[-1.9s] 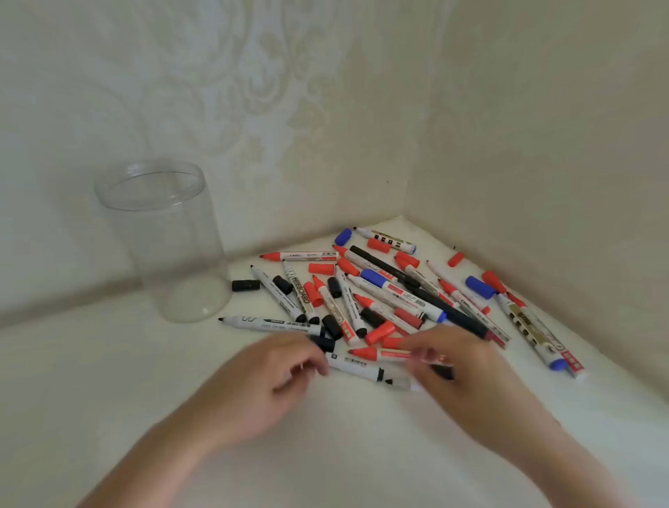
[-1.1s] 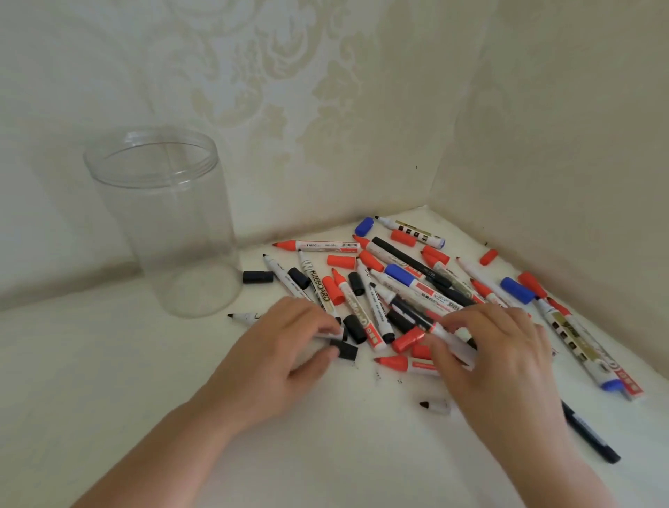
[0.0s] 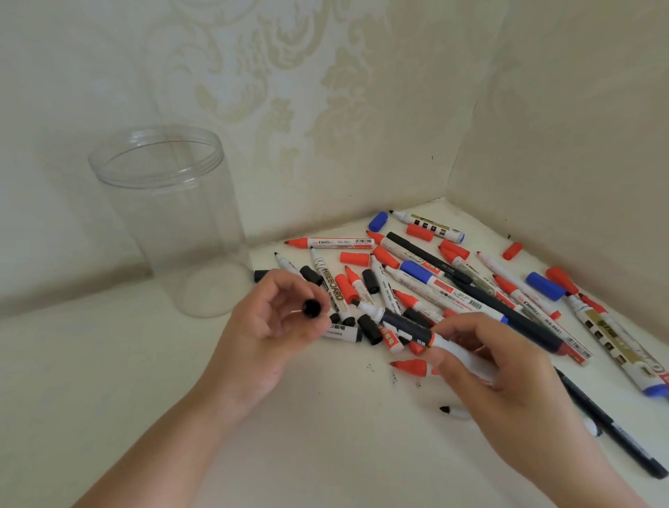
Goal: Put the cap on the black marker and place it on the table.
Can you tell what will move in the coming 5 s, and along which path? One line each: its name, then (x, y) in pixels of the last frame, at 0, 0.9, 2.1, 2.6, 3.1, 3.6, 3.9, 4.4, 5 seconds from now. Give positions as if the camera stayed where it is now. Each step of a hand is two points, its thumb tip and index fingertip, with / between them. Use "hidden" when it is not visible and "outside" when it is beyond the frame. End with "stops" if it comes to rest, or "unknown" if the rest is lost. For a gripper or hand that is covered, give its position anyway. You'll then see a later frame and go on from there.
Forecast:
white marker with wide black label: (431, 339) (430, 355) (343, 421) (355, 408) (370, 407) (390, 382) (410, 420) (397, 402) (397, 402)
black marker cap: (311, 308) (337, 342) (283, 401) hidden hidden hidden hidden (345, 377) (345, 377)
white marker with black tip and lettering: (462, 413) (462, 413) (462, 413) (462, 413) (518, 419) (549, 410) (519, 403) (426, 352) (444, 363)
black marker cap: (514, 400) (514, 400) (514, 400) (514, 400) (514, 400) (514, 400) (498, 405) (391, 360) (355, 330)
left hand: (329, 327)/(313, 305) (355, 365)/(352, 332) (321, 320)/(320, 338) (370, 431)/(365, 400) (369, 422)/(389, 408) (392, 400)/(414, 386) (409, 435)/(421, 421) (416, 380)/(422, 339) (367, 347)/(368, 315)
right hand: (422, 356)/(427, 344) (423, 375)/(416, 351) (345, 435)/(348, 429) (472, 335)/(474, 341) (511, 455)/(509, 418) (530, 429)/(525, 403) (490, 403)/(475, 371) (388, 369)/(390, 352) (425, 371)/(409, 341)

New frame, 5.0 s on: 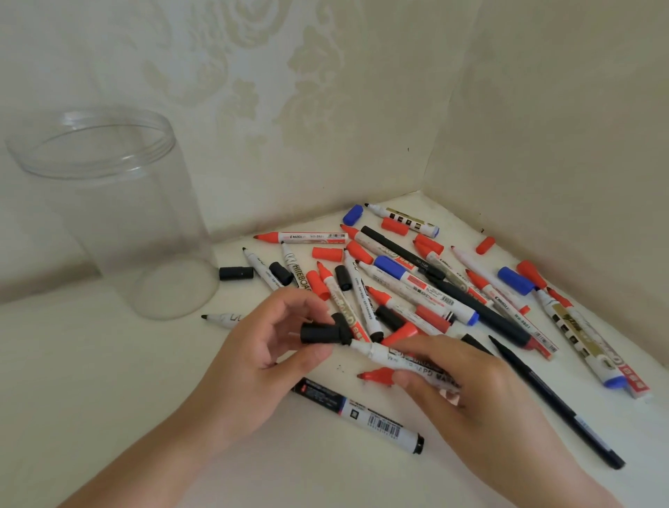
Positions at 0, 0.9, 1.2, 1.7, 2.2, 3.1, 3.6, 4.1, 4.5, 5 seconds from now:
white marker with wide black label: (347, 408) (347, 408) (347, 408) (347, 408) (347, 408) (397, 447) stops
black marker cap: (305, 388) (305, 388) (305, 388) (305, 388) (305, 388) (326, 433) stops
white marker with black tip and lettering: (413, 366) (409, 379) (388, 379) (378, 406) (423, 379) (392, 423) stops
black marker cap: (320, 334) (340, 363) (343, 368) (346, 393) (361, 350) (328, 410) (323, 410) (318, 409) stops
white marker with red tip: (382, 376) (382, 376) (382, 376) (382, 376) (382, 376) (434, 378) (520, 321) (517, 322) (505, 331) (498, 343)
red marker cap: (423, 353) (423, 353) (423, 353) (423, 353) (423, 353) (423, 353) (423, 353) (424, 349) (397, 320) (416, 342)
left hand: (333, 351)/(335, 317) (352, 379)/(362, 338) (353, 368)/(352, 362) (354, 388)/(352, 373) (337, 434)/(341, 330) (364, 462)/(367, 419) (397, 400)/(385, 375) (442, 369)/(423, 346) (419, 341)/(403, 319) (444, 365)/(434, 338)
right hand: (393, 375)/(378, 342) (391, 386)/(372, 352) (389, 388)/(372, 365) (380, 400)/(358, 403) (404, 385)/(378, 363) (430, 366)/(414, 351) (493, 309)/(493, 305) (483, 325)/(500, 326) (472, 351)/(475, 326) (462, 362)/(455, 339)

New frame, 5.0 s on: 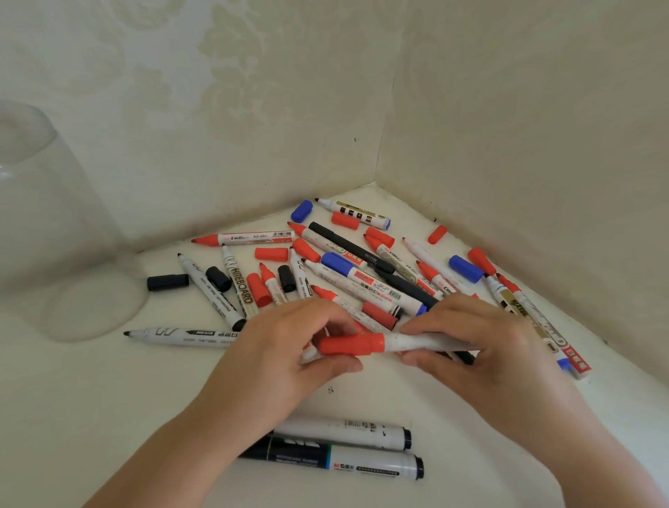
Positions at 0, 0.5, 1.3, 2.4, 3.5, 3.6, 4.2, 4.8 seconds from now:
white marker with red tip: (418, 341) (405, 357) (354, 402) (330, 407) stops
red marker cap: (345, 345) (353, 354) (304, 397) hidden (260, 403) stops
white marker with red tip and stripe: (353, 312) (353, 312) (353, 312) (365, 322) (394, 296) (397, 298) (395, 336) (389, 346)
red marker cap: (345, 337) (345, 337) (345, 337) (343, 337) (304, 297) (311, 301) (339, 337) (337, 343)
left hand: (374, 366)/(366, 337) (369, 368)/(362, 350) (322, 326)/(322, 330) (359, 362)/(339, 340) (310, 308)/(301, 295) (318, 313)/(306, 301) (355, 345)/(352, 341) (356, 356)/(349, 347)
right hand: (395, 362)/(390, 337) (386, 365)/(369, 352) (348, 401)/(330, 374) (371, 365)/(372, 333) (449, 291)/(435, 280) (445, 293)/(431, 283) (393, 344)/(376, 321) (392, 345)/(380, 346)

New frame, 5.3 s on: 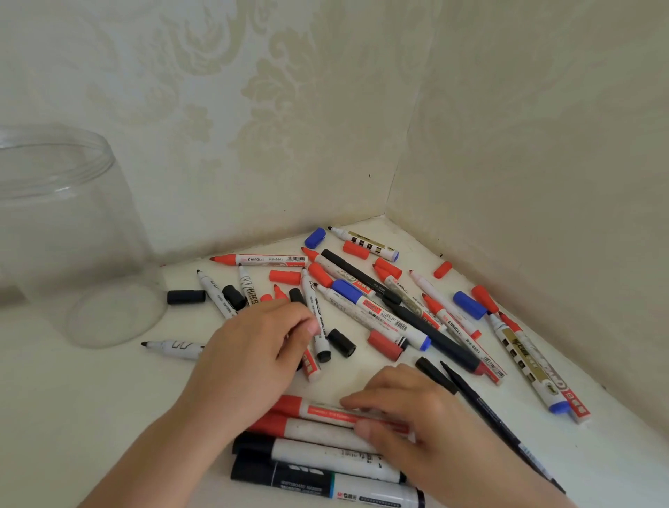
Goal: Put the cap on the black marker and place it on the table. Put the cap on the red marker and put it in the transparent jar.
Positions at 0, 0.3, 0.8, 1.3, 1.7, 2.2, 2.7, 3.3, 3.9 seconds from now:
white marker with wide black label: (333, 485) (333, 485) (368, 372) (140, 36) (135, 73) (118, 257) stops
black marker cap: (252, 470) (252, 470) (334, 337) outside outside (87, 238) stops
white marker with black tip and lettering: (322, 459) (322, 459) (353, 384) (124, 18) (113, 199) (114, 281) stops
black marker cap: (253, 445) (253, 445) (317, 342) outside (86, 128) (40, 231) stops
white marker with red tip: (326, 434) (326, 434) (226, 270) outside (74, 130) hidden hidden (122, 273) (122, 273)
red marker cap: (269, 424) (269, 424) (302, 362) outside outside (30, 252) stops
white marker with red tip and stripe: (340, 416) (312, 411) (246, 261) (140, 18) (136, 167) hidden hidden (127, 243) (127, 243)
red marker cap: (287, 405) (282, 405) (314, 322) (211, 199) (90, 55) (113, 203) stops
black whiteboard marker with W logo: (180, 350) (180, 350) (180, 350) (180, 350) (180, 350) (180, 350) (190, 356) (329, 358) (350, 348)
black marker cap: (186, 296) (186, 296) (186, 296) (186, 296) (186, 296) (186, 296) (186, 296) (188, 342) (242, 343)
left hand: (319, 318)/(321, 336) (306, 310)/(323, 314) (252, 248)/(271, 250) (134, 251)/outside (152, 260)/outside (150, 261)/outside (85, 261)/(64, 232) (189, 332)/(204, 292) (276, 360)/(259, 316)
right hand: (348, 435)/(324, 393) (334, 444)/(304, 405) (322, 387)/(321, 365) outside (2, 83)/outside (52, 74)/(77, 64) (198, 424)/(197, 382) (326, 412)/(305, 371) (344, 360)/(335, 349)

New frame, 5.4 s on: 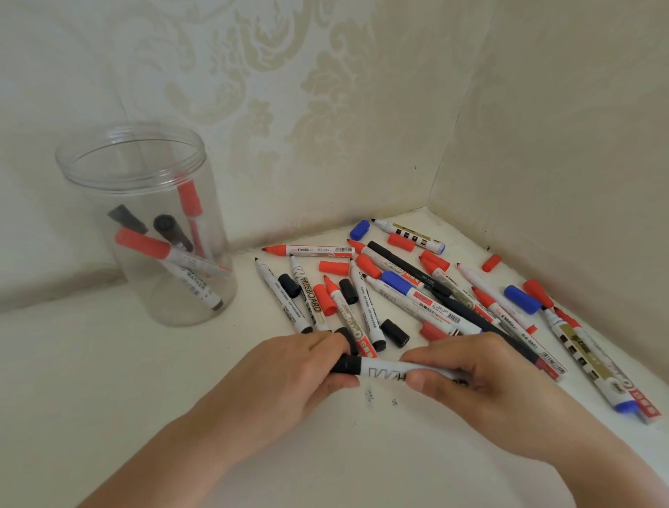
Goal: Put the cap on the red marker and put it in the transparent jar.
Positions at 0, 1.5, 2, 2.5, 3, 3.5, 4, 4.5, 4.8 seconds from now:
black whiteboard marker with W logo: (402, 371) (349, 427) stops
black marker cap: (347, 364) (269, 400) stops
slim white marker with black tip: (283, 296) (265, 303) (387, 332) (408, 341) (338, 426) (397, 357) (405, 357) (400, 361) (401, 374)
black marker cap: (289, 285) hidden (293, 295) (306, 317) (299, 300) (319, 308) (336, 339) (346, 351) (353, 366)
left hand: (363, 365)/(336, 368) (237, 298)/(255, 309) (282, 298)/(304, 259) (349, 341)/(328, 316) (320, 308)/(319, 299) (324, 304)/(324, 288) (349, 340)/(358, 322) (370, 359)/(377, 339) (371, 371)/(357, 364)
right hand: (407, 373)/(376, 371) (268, 300)/(260, 283) (388, 352)/(376, 312) (404, 364)/(387, 338) (328, 482)/(340, 446) (391, 367)/(388, 350) (399, 378)/(381, 343) (407, 380)/(387, 352) (395, 386)/(383, 365)

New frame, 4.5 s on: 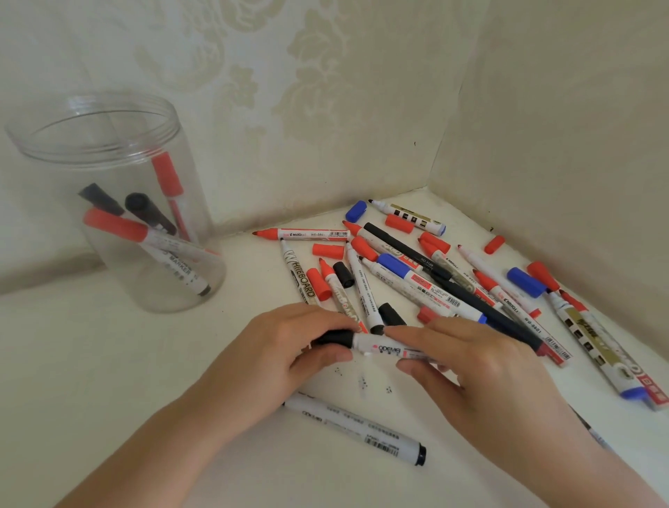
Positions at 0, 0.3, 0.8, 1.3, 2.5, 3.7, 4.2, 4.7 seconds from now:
slim white marker with black tip: (392, 349) (393, 363) (373, 366) (343, 384) stops
black marker cap: (334, 338) (343, 354) (341, 353) hidden (240, 350) stops
black-tipped marker with gold lettering: (300, 275) (300, 275) (300, 275) (300, 275) (283, 250) (383, 308) (390, 336) (391, 345)
black marker cap: (339, 327) (339, 327) (339, 327) (339, 327) (435, 302) (460, 290) (452, 327) (445, 337)
left hand: (361, 347)/(370, 325) (362, 359)/(349, 351) (359, 372)/(353, 356) (318, 309)/(321, 309) (288, 274)/(271, 280) (369, 319)/(356, 329) (380, 350)/(364, 364) (386, 355)/(362, 373)
right hand: (402, 368)/(380, 339) (389, 375)/(376, 352) (373, 370)/(368, 375) (352, 378)/(341, 346) (427, 321)/(419, 291) (470, 307)/(453, 273) (459, 324)/(422, 321) (448, 328)/(425, 334)

